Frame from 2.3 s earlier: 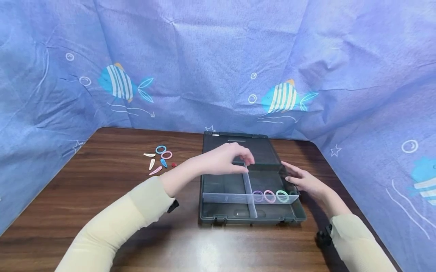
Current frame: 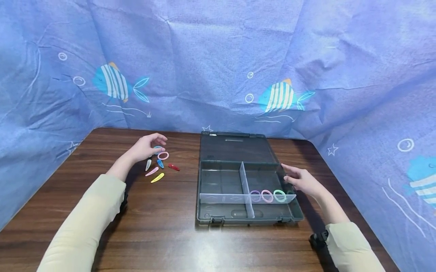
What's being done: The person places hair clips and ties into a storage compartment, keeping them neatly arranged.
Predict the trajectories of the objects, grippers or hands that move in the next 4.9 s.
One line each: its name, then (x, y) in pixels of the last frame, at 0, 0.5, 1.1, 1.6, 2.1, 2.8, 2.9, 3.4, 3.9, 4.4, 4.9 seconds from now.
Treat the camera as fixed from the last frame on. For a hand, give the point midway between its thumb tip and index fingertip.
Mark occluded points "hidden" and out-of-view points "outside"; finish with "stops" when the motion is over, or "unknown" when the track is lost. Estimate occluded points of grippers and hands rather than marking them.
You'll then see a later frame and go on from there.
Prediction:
pink hair tie: (163, 156) (163, 155) (164, 159) (165, 159) (165, 156) (170, 152) (171, 152) (175, 148) (184, 147) (197, 145) (213, 147)
left hand: (163, 145) (166, 151) (165, 156) (166, 157) (167, 154) (172, 150) (173, 149) (176, 146) (186, 144) (201, 142) (218, 143)

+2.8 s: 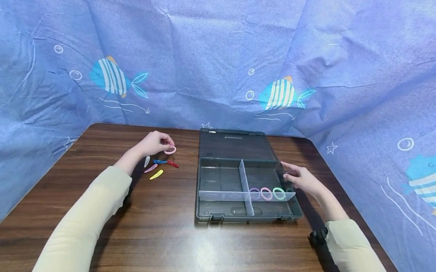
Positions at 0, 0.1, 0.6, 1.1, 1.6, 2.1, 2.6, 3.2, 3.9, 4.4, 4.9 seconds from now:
pink hair tie: (170, 150) (170, 149) (175, 145) (184, 144) (198, 142) (214, 145) (231, 149) (249, 155) (259, 171) (255, 175) (253, 178)
left hand: (171, 147) (172, 146) (176, 143) (186, 141) (201, 139) (218, 141) (236, 146) (255, 152) (265, 169) (262, 176) (260, 178)

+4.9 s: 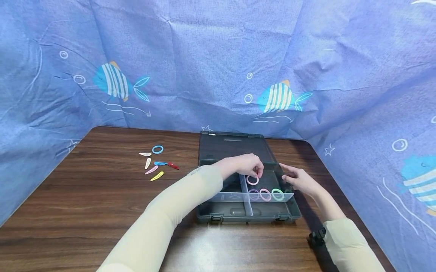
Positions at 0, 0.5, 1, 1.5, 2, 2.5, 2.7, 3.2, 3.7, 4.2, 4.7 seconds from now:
left hand: (259, 179) (256, 181) (259, 180) (259, 177) (254, 173) (242, 162) (235, 156) (210, 145) (187, 136) (170, 138) (155, 140)

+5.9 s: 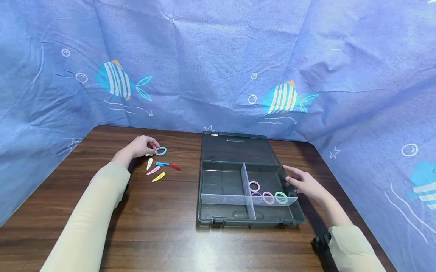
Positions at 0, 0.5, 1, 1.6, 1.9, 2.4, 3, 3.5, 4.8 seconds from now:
blue hair tie: (161, 151) (162, 153) (161, 155) (171, 150) (176, 147) (185, 145) (201, 144) (217, 146) (261, 168)
left hand: (156, 150) (156, 153) (159, 152) (170, 146) (174, 144) (184, 141) (201, 140) (218, 140) (264, 163)

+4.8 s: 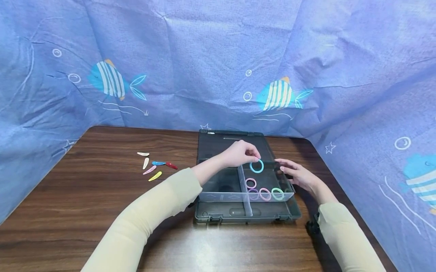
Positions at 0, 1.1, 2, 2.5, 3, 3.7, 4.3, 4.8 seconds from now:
blue hair tie: (256, 165) (265, 177) (262, 182) stops
left hand: (259, 160) (270, 174) (267, 179) (267, 176) (270, 173) (259, 173) (231, 167) (201, 159)

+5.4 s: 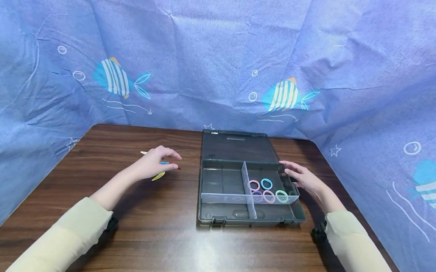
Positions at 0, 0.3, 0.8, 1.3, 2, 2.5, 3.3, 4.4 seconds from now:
yellow hair clip: (159, 176) (159, 176) (159, 176) (160, 176) (161, 174) (165, 168) (178, 163) (213, 169)
left hand: (178, 164) (168, 166) (161, 173) (161, 176) (165, 175) (168, 168) (183, 163) (219, 170)

